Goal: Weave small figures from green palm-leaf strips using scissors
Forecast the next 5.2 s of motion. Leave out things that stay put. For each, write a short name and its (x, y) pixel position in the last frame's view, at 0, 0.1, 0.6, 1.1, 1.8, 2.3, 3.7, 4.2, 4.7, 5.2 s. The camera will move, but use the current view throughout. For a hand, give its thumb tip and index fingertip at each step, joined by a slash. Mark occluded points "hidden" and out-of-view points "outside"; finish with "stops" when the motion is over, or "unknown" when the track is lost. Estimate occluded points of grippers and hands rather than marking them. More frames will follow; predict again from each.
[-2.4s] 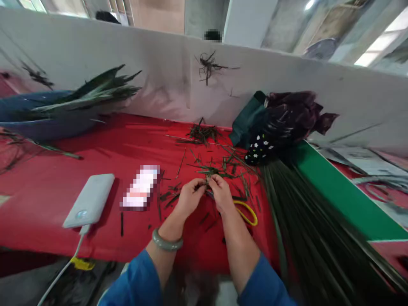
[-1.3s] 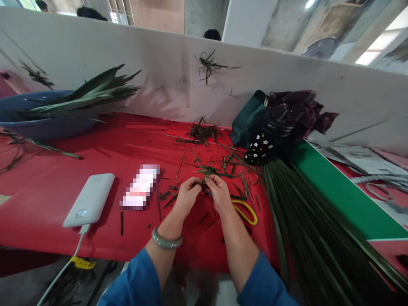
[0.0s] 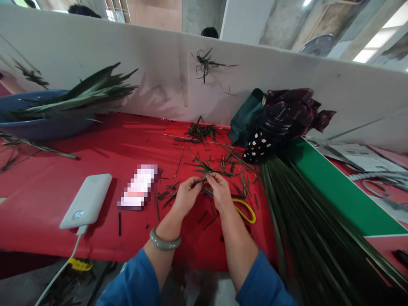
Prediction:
left hand: (203, 184)/(205, 182) (204, 185)/(206, 183) (204, 185)/(206, 185) (205, 185)/(207, 185) (198, 181)/(200, 178) (198, 182)/(201, 178) (196, 180)/(197, 179) (205, 190)/(207, 189) (204, 184)/(206, 183) (205, 187)/(206, 185)
right hand: (207, 176)/(208, 179) (208, 176)/(208, 179) (208, 175)/(208, 179) (207, 175)/(208, 179) (202, 180)/(198, 177) (204, 180)/(199, 175) (206, 179)/(205, 184) (212, 174)/(209, 176) stops

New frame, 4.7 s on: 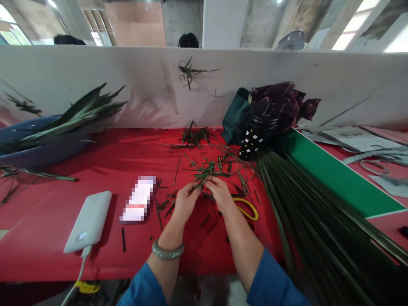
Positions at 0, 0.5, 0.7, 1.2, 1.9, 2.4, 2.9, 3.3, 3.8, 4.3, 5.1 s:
woven green palm-leaf figure: (205, 174) (205, 175) (203, 177) (201, 178) (202, 174) (193, 178) (192, 180) (197, 181) stops
left hand: (201, 189)/(203, 186) (203, 191)/(204, 189) (201, 190)/(202, 190) (200, 191)/(200, 189) (182, 181)/(180, 177) (196, 184)/(193, 176) (194, 184)/(193, 180) (197, 188)/(198, 186) (203, 193)/(204, 190) (200, 187)/(199, 180) (203, 191)/(201, 180)
right hand: (203, 181)/(203, 180) (207, 179)/(206, 180) (203, 181)/(203, 182) (201, 183)/(201, 184) (207, 183)/(203, 180) (200, 186)/(195, 184) (198, 187)/(195, 186) (210, 176)/(208, 176) (207, 179)/(206, 176) (205, 181)/(204, 180) (205, 182)/(205, 180)

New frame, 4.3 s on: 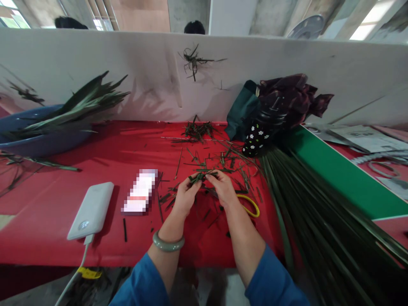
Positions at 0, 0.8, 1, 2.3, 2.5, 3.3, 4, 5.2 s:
left hand: (202, 181)/(202, 174) (205, 186)/(203, 174) (204, 185)/(202, 174) (207, 187)/(206, 190) (205, 184)/(203, 187) (202, 182)/(201, 180) (203, 182)/(200, 178) (189, 176)/(190, 183)
right hand: (207, 176)/(207, 174) (207, 177)/(208, 175) (206, 177)/(207, 177) (214, 171)/(215, 168) (213, 171)/(215, 167) (203, 177)/(203, 179) (203, 178)/(204, 177) (200, 182)/(200, 183)

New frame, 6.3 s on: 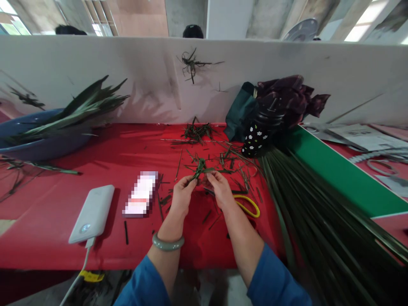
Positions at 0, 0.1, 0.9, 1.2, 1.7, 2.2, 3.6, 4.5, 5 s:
woven green palm-leaf figure: (201, 168) (200, 167) (209, 170) (207, 171) (205, 171) (211, 169) (213, 167) (211, 172) (212, 172)
left hand: (197, 181)/(197, 178) (196, 180)/(195, 177) (196, 179)/(195, 176) (202, 183)/(203, 182) (201, 182)/(201, 182) (199, 180)/(198, 181) (206, 187)/(208, 188) (200, 183)/(200, 185) (199, 182)/(198, 184)

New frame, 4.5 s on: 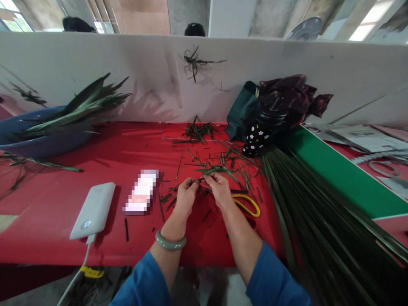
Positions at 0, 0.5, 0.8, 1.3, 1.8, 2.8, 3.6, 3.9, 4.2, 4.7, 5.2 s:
woven green palm-leaf figure: (212, 171) (212, 171) (212, 168) (202, 172) (191, 171) (188, 171) (183, 169) (184, 168) (188, 168) (192, 170) (193, 169)
scissors with yellow and red handles: (240, 202) (240, 202) (240, 202) (240, 202) (240, 202) (240, 202) (240, 202) (240, 202) (229, 207) (231, 207) (239, 207)
left hand: (200, 181)/(200, 184) (200, 181)/(199, 183) (197, 178)/(199, 181) (200, 181)/(200, 177) (195, 177)/(194, 175) (193, 176)/(192, 177) (190, 175)/(188, 176) (189, 175)/(188, 176) (191, 176)/(191, 177) (195, 178)/(196, 176) (196, 178)/(197, 175)
right hand: (204, 176)/(205, 178) (206, 175)/(205, 177) (208, 173)/(207, 177) (202, 184)/(197, 184) (198, 184)/(197, 187) (197, 181)/(198, 186) (196, 185)/(196, 188) (196, 186)/(196, 190) (214, 190)/(211, 188) (236, 214)/(229, 196) (243, 215)/(232, 197)

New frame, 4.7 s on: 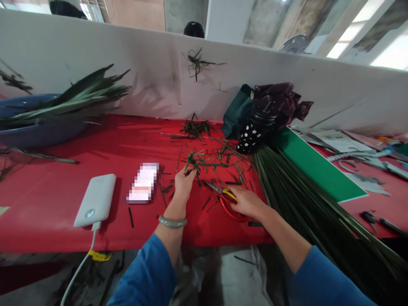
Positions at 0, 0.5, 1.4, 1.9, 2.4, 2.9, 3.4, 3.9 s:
woven green palm-leaf figure: (194, 162) (194, 162) (194, 162) (189, 161) (202, 156) (198, 163) (202, 166) (203, 167)
scissors with yellow and red handles: (228, 196) (235, 195) (231, 183) stops
left hand: (197, 170)/(197, 168) (198, 170)/(198, 167) (198, 169)/(198, 168) (192, 168)/(192, 169) (184, 163)/(184, 164) (197, 167)/(196, 168) (201, 168)/(202, 170) (203, 171)/(203, 171)
right hand: (232, 202)/(226, 187) (239, 202)/(229, 187) (232, 189)/(228, 178) (195, 174)/(195, 171) (205, 169)/(203, 168) (205, 174)/(199, 173) (206, 173)/(201, 168) (208, 172)/(203, 169)

